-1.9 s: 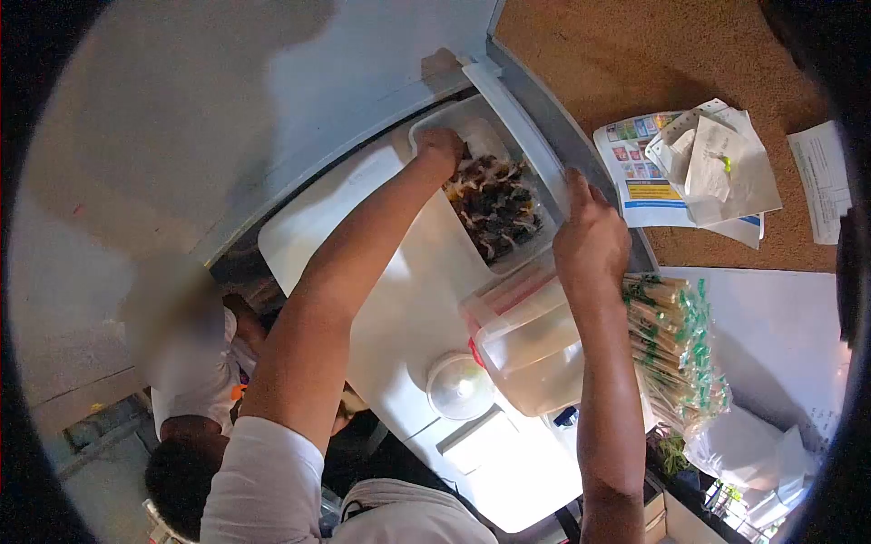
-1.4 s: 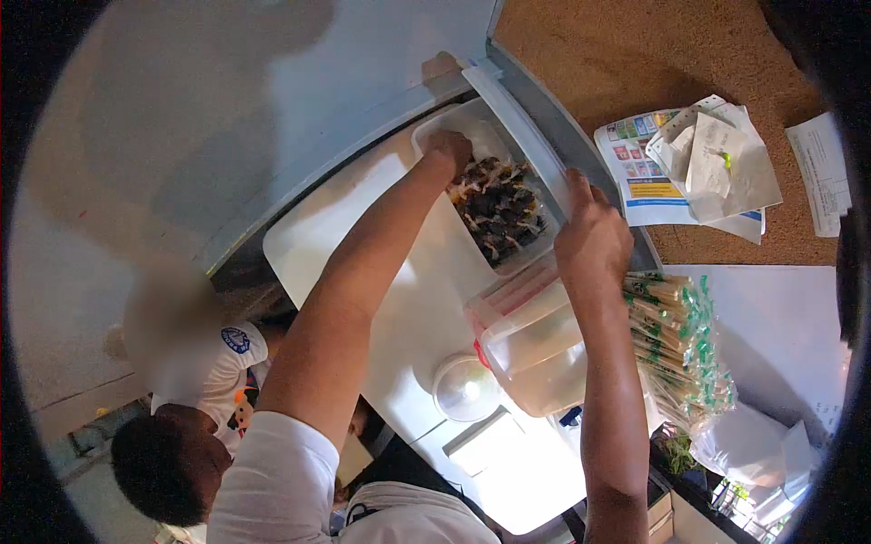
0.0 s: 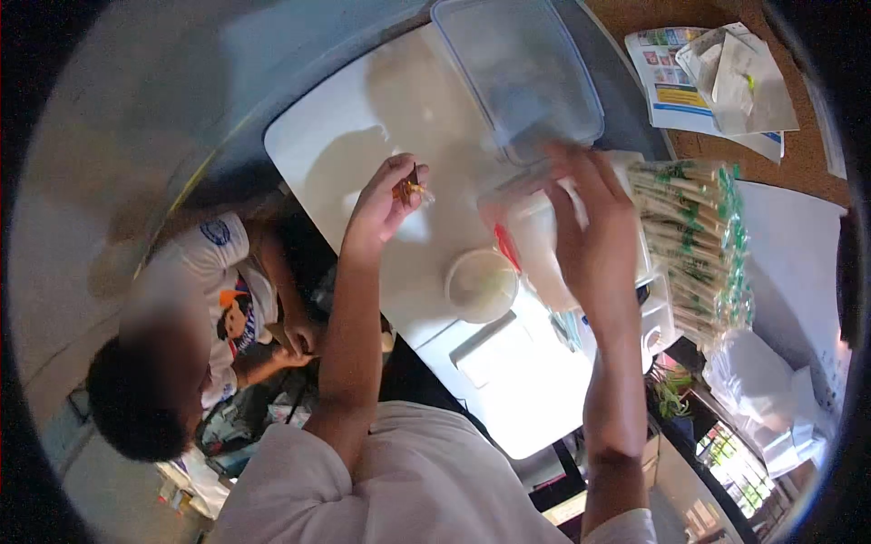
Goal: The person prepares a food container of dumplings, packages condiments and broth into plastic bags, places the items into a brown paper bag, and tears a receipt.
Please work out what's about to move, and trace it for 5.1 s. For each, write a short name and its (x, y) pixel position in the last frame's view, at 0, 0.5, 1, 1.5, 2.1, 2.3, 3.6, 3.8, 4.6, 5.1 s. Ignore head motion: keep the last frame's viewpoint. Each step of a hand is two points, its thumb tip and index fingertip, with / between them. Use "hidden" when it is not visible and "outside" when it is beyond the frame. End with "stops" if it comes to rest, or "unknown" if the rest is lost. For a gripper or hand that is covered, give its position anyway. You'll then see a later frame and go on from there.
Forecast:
bunch of small sauce packets: (412, 188) (441, 222) (469, 254) (493, 284) hidden hidden hidden hidden hidden (481, 234)
round clear food container: (482, 284) (480, 283) (485, 342) (490, 333) stops
pink plastic drawer with red contents: (504, 242) (504, 242) (504, 242) (504, 242) (478, 249) (487, 241) (489, 243) (489, 248) (518, 243) (518, 243)
small clear plastic bag: hidden hidden hidden hidden hidden hidden hidden hidden (562, 460) (557, 442)
left hand: (406, 164)/(414, 159) (451, 300)/(444, 283) (456, 349)/(451, 326) (509, 277)/(506, 271) (459, 288)/(461, 278) (453, 283)/(450, 266) (458, 268)/(454, 248) (463, 276)/(454, 250) (458, 302)/(446, 283) (497, 242)/(481, 231)
right hand: (553, 196)/(546, 167) (499, 308)/(519, 293) (508, 357)/(521, 342) (521, 332)/(529, 314) (462, 291)/(467, 279) (481, 277)/(482, 269) (488, 291)/(489, 286) (493, 310)/(496, 306) (623, 465)/(633, 462) (594, 453)/(599, 451)

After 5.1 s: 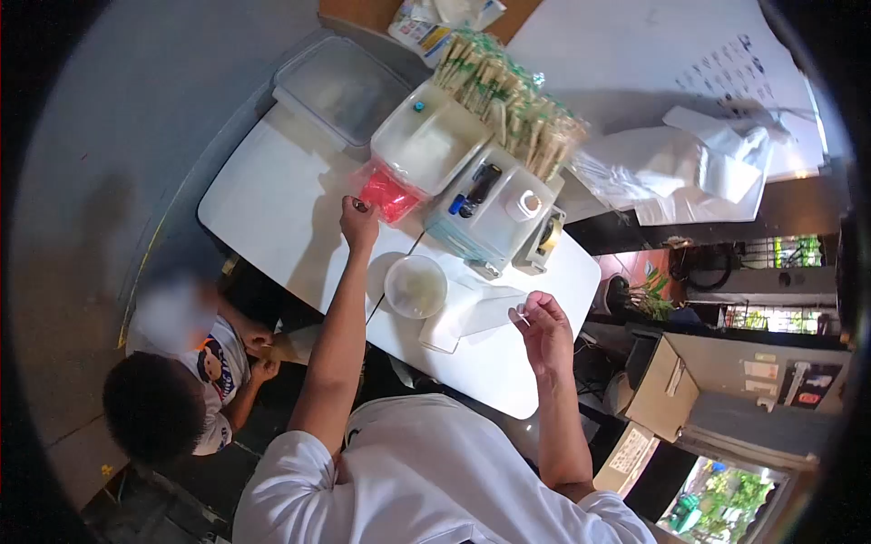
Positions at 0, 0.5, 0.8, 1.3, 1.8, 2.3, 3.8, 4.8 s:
bunch of small sauce packets: (361, 205) (486, 359) (503, 390) (517, 396) (512, 391) (513, 387) (505, 394) (515, 394)
small clear plastic bag: (487, 311) (552, 348) (546, 366) (543, 368) (536, 364) (524, 356) (533, 358) (529, 371)
left hand: (375, 206)/(360, 203) (503, 348)/(500, 333) (511, 368)/(513, 364) (530, 379)/(527, 369) (528, 388)/(523, 385) (530, 388)/(522, 386) (529, 393)/(516, 385) (526, 384)/(526, 380)
right hand: (531, 305)/(534, 300) (586, 345)/(586, 338) (584, 353)/(583, 350) (564, 369)/(563, 366) (556, 352)/(550, 357) (528, 378)/(525, 379) (541, 374)/(549, 378) (535, 387)/(541, 385)

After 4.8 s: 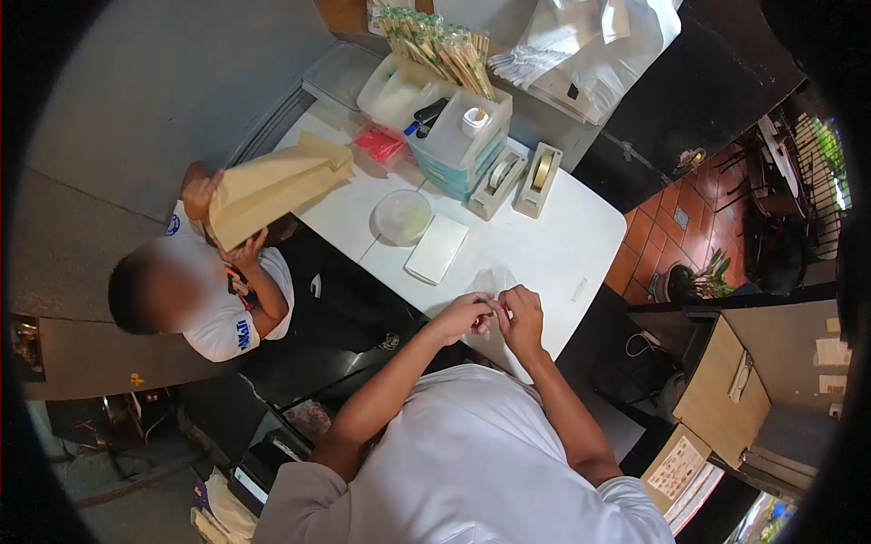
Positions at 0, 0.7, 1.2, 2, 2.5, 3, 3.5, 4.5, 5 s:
bunch of small sauce packets: (482, 318) (484, 310) (492, 305) (504, 291) (521, 293) (524, 298) (528, 290) hidden hidden
small clear plastic bag: (493, 287) (490, 293) (488, 293) (500, 299) (518, 298) (524, 304) (532, 294) (541, 282) (523, 286)
left hand: (493, 306)/(498, 306) (483, 294)/(494, 299) (489, 295)/(497, 303) (479, 280)/(478, 269) (511, 291)/(513, 290) (514, 300)/(504, 303) (517, 290)/(512, 292) (541, 308)/(548, 280) (519, 301)/(518, 292)
right hand: (497, 304)/(503, 302) (506, 311)/(507, 308) (504, 300)/(505, 301) (517, 293)/(518, 296) (532, 296)/(533, 300) (539, 298)/(538, 302) (547, 307)/(547, 310) (527, 285)/(530, 278) (538, 292)/(534, 280)

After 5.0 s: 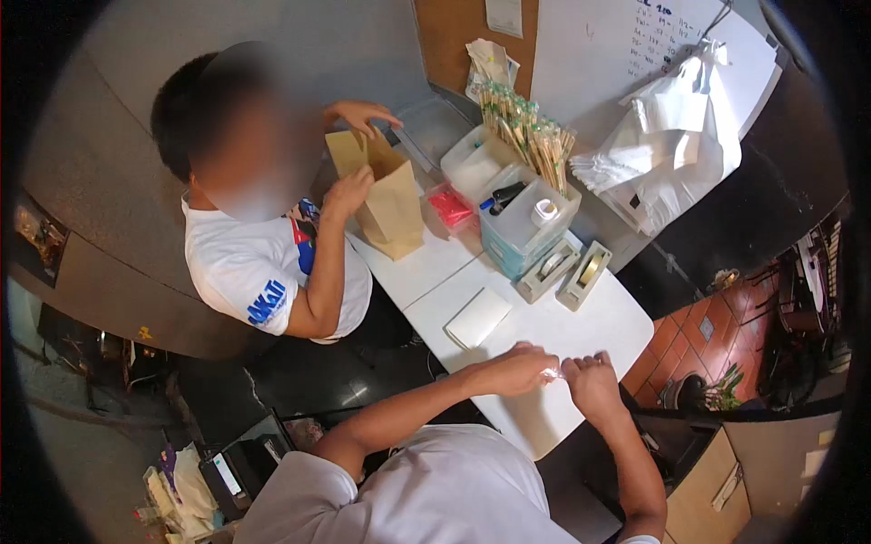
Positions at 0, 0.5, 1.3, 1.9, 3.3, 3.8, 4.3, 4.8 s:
bunch of small sauce packets: hidden hidden (478, 301) hidden (570, 301) hidden hidden hidden
small clear plastic bag: (553, 373) (562, 347) (480, 295) (478, 263) (570, 303) hidden hidden hidden
left hand: (546, 384)/(547, 377) (540, 355)/(539, 350) (482, 286)/(487, 283) (473, 262)/(473, 260) (525, 349)/(515, 332) (341, 432)/(336, 422) (280, 505)/(279, 501) (197, 479)/(200, 482)
right hand: (564, 380)/(564, 370) (590, 336)/(580, 355) (495, 281)/(492, 299) (475, 269)/(480, 269) (569, 322)/(571, 318) (395, 434)/(390, 429) (322, 388)/(324, 387) (241, 417)/(242, 414)

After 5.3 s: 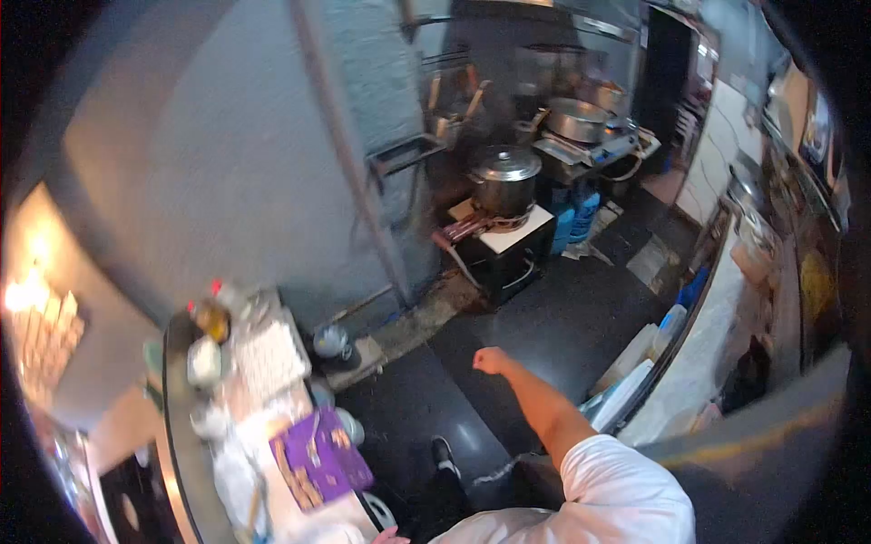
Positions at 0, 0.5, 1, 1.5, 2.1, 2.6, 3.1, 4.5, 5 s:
large metal steamer with domed lid: (746, 188) (746, 188) (746, 188) (746, 188) (746, 188) (750, 194) (720, 137) (592, 102) (594, 99)
left hand: outside/(398, 536) (477, 272)/(474, 266) (569, 174)/(564, 177) (616, 132)/(615, 136) (689, 136)/(688, 139) (732, 165)/(730, 169) (695, 114)/(695, 117) (551, 98)/(545, 96) (580, 68)/(574, 66)
right hand: (472, 366)/(475, 364) (597, 322)/(599, 327) (618, 211)/(620, 215) (608, 149)/(609, 149) (747, 170)/(748, 175) (774, 214)/(776, 220) (753, 155)/(752, 158) (627, 100)/(625, 101) (627, 84)/(621, 80)

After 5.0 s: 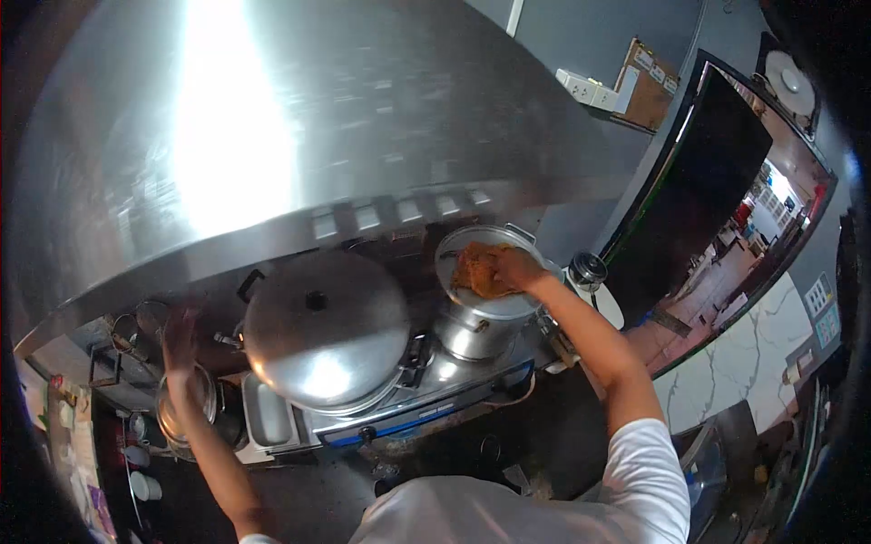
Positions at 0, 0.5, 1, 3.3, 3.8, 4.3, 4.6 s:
flat metal stockpot lid: (490, 272) (499, 209) (602, 232) hidden hidden hidden hidden
orange cloth: (483, 269) (499, 190) (609, 225) hidden hidden hidden hidden
left hand: (190, 323)/(189, 308) (388, 499)/(363, 487) (482, 474)/(467, 468) unknown
right hand: (497, 273)/(484, 255) (517, 199)/(509, 191) (622, 230)/(611, 216) unknown

